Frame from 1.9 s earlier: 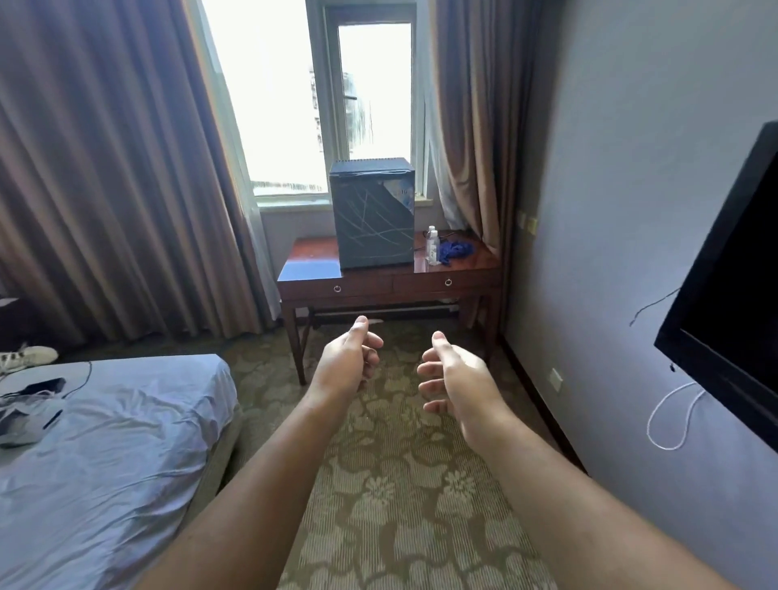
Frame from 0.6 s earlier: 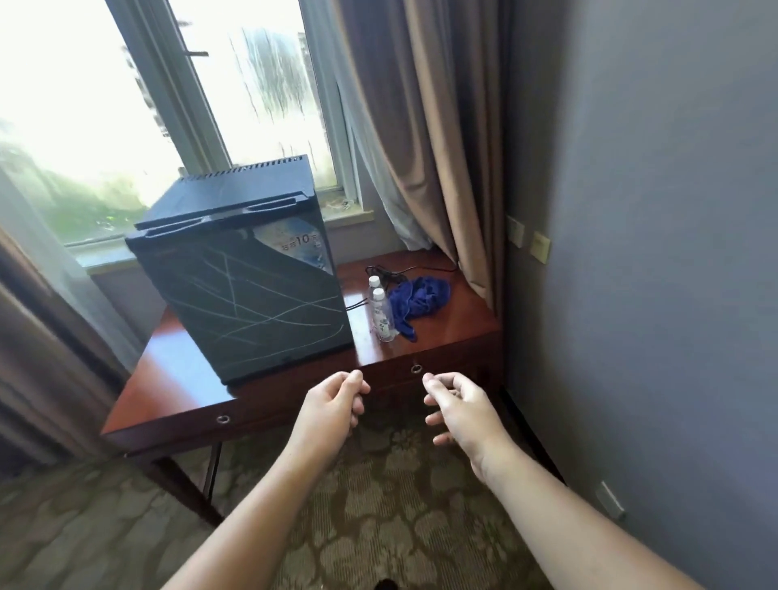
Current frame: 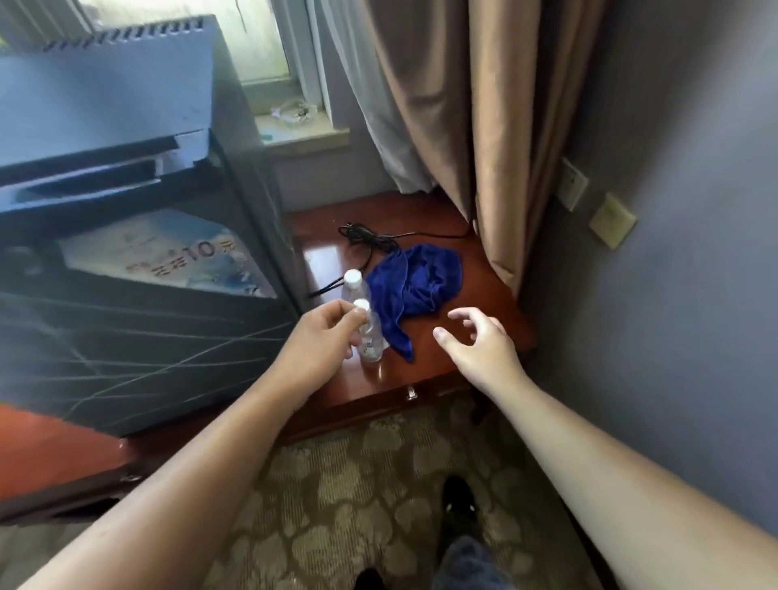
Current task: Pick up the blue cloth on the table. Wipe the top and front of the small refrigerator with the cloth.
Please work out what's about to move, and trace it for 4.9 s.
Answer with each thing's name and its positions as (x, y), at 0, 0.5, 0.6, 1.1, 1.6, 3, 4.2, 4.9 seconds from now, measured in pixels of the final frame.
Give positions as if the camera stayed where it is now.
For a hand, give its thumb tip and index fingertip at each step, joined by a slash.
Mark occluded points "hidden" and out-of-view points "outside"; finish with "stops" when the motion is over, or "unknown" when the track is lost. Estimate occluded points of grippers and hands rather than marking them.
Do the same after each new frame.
blue cloth: (413, 283) (415, 273) (415, 278) (428, 254) outside (155, 22) outside outside
left hand: (361, 307)/(370, 324) (388, 231)/(395, 229) (382, 226)/(388, 225) (390, 223)/(397, 220) (171, 35)/outside (143, 32)/(138, 15) outside outside
right hand: (436, 330)/(445, 317) (395, 306)/(396, 272) (394, 315)/(390, 283) (442, 246)/(436, 237) outside (145, 15)/(166, 9) outside outside

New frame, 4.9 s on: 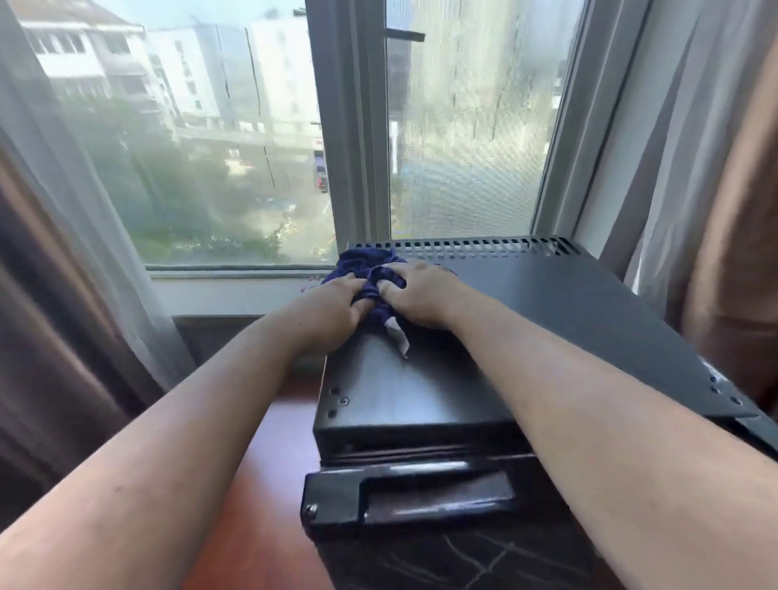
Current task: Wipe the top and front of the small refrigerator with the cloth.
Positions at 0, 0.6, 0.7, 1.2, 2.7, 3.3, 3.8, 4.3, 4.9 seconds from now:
blue cloth: (371, 274) (395, 237) (397, 240) (416, 303) (561, 358) (572, 320) (585, 356) (597, 338) (476, 247)
left hand: (373, 296)/(379, 288) (394, 255)/(396, 246) (394, 259)/(395, 245) (417, 338)/(414, 297) (557, 276)/(559, 267) (600, 364)/(561, 319) (550, 580)/(535, 374) (569, 393)/(558, 309) (446, 268)/(449, 255)
right hand: (382, 280)/(378, 267) (408, 244)/(404, 234) (409, 248)/(407, 240) (431, 318)/(433, 288) (603, 282)/(589, 272) (594, 314)/(578, 298) (617, 402)/(627, 328) (589, 382)/(613, 299) (464, 271)/(473, 235)

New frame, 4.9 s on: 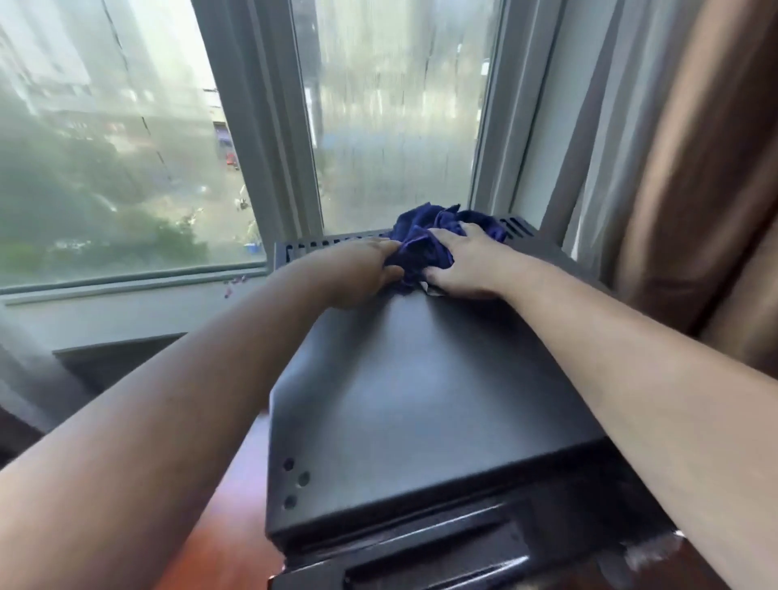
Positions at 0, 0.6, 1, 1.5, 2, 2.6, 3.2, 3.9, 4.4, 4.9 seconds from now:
blue cloth: (432, 238) (348, 365) (520, 499) (758, 475) (470, 581) outside outside outside outside outside
left hand: (401, 266)/(401, 249) (311, 434)/(321, 380) outside/(491, 520) (738, 575)/(708, 510) outside outside (617, 564)/(625, 571) outside outside outside
right hand: (422, 268)/(425, 224) (349, 414)/(337, 347) (544, 550)/(502, 457) outside/(742, 458) outside outside (627, 566)/(607, 543) outside/(570, 580) outside outside

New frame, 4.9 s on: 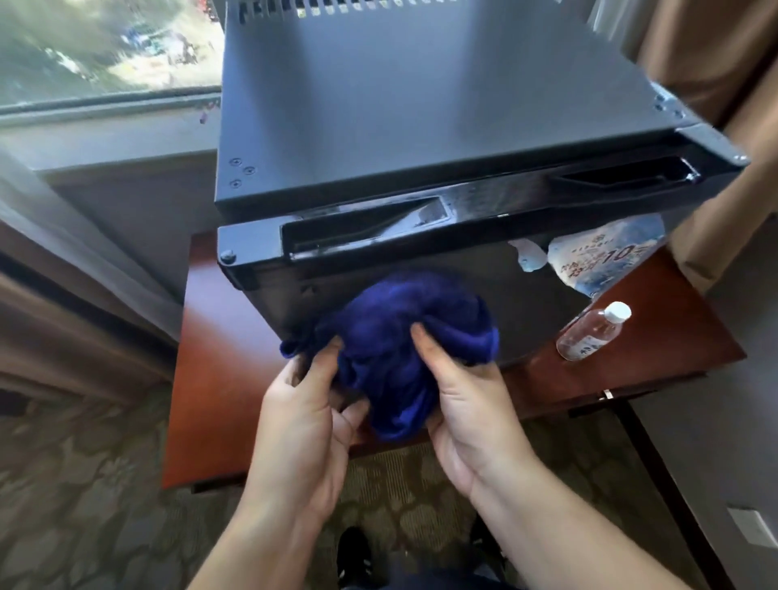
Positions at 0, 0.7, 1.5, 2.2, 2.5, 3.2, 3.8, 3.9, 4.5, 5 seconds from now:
blue cloth: (399, 341) (362, 348) (366, 410) (532, 373) (548, 365) (346, 412) (500, 359) (534, 350) (534, 351) (379, 358)
left hand: (347, 344)/(353, 326) (296, 333)/(289, 330) (335, 409)/(337, 404) (500, 375)/(505, 369) (511, 370)/(511, 365) (313, 396)/(313, 400) (466, 361)/(464, 352) (497, 354)/(498, 345) (511, 352)/(503, 348) (368, 397)/(336, 363)
right hand: (413, 333)/(417, 310) (376, 339)/(371, 326) (371, 411)/(380, 394) (543, 369)/(546, 361) (556, 359)/(560, 352) (359, 410)/(362, 396) (516, 356)/(517, 344) (544, 348)/(546, 336) (545, 345)/(550, 339) (400, 343)/(408, 340)

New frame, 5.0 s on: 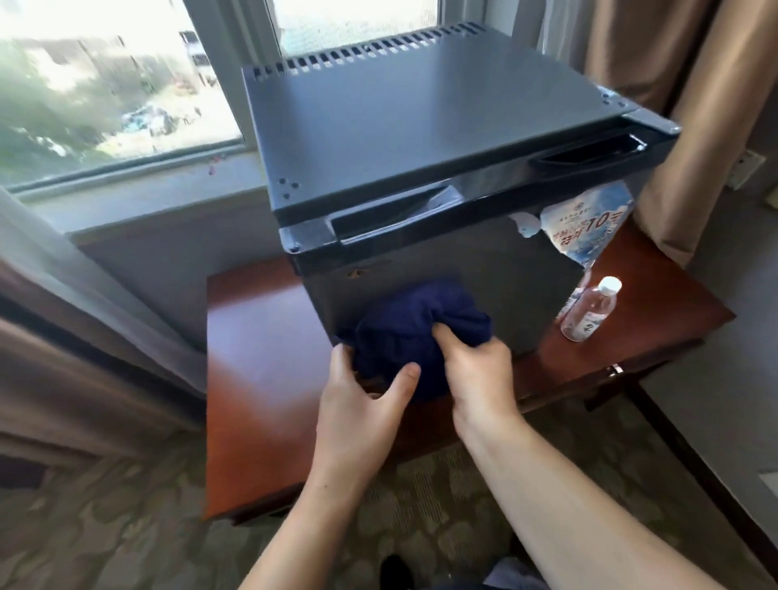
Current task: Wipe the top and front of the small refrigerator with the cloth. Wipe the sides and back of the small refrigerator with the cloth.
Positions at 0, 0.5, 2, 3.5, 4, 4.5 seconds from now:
blue cloth: (413, 332) (360, 307) (332, 390) (232, 123) (239, 235) (238, 131)
left hand: (411, 362)/(378, 340) (339, 343)/(313, 316) (313, 384)/(327, 377) (237, 156)/(232, 89) (236, 250)/(246, 205) (242, 175)/(241, 110)
right hand: (429, 319)/(434, 317) (369, 305)/(380, 304) (337, 389)/(353, 393) (216, 144)/(234, 157) (240, 267)/(206, 241) (218, 163)/(233, 115)

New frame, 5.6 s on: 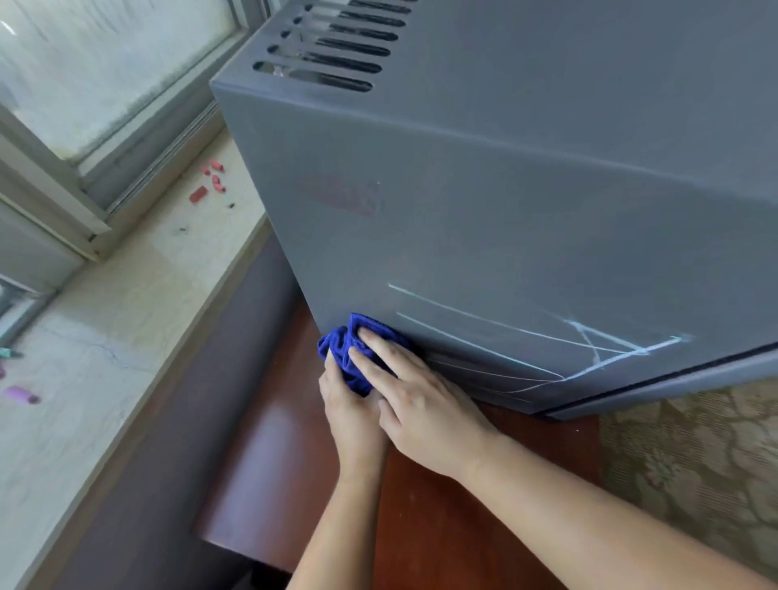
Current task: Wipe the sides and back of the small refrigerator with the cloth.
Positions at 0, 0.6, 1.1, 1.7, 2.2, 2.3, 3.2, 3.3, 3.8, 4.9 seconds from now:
blue cloth: (361, 349) (583, 312) (616, 401) (423, 312) (747, 362) outside (543, 421) (531, 423) (410, 376) (597, 423)
left hand: (377, 376)/(345, 340) (556, 386)/(560, 284) (616, 441)/(612, 381) (411, 346)/(377, 273) (724, 415)/(759, 311) (758, 416)/outside (533, 448)/(540, 407) (524, 448)/(526, 408) (390, 396)/(379, 356) (590, 447)/(577, 401)
right hand: (384, 394)/(355, 342) (648, 394)/(672, 314) (640, 463)/(656, 391) (486, 400)/(490, 303) outside outside (553, 437)/(553, 407) (550, 430)/(551, 415) (424, 386)/(435, 371) (628, 432)/(642, 417)

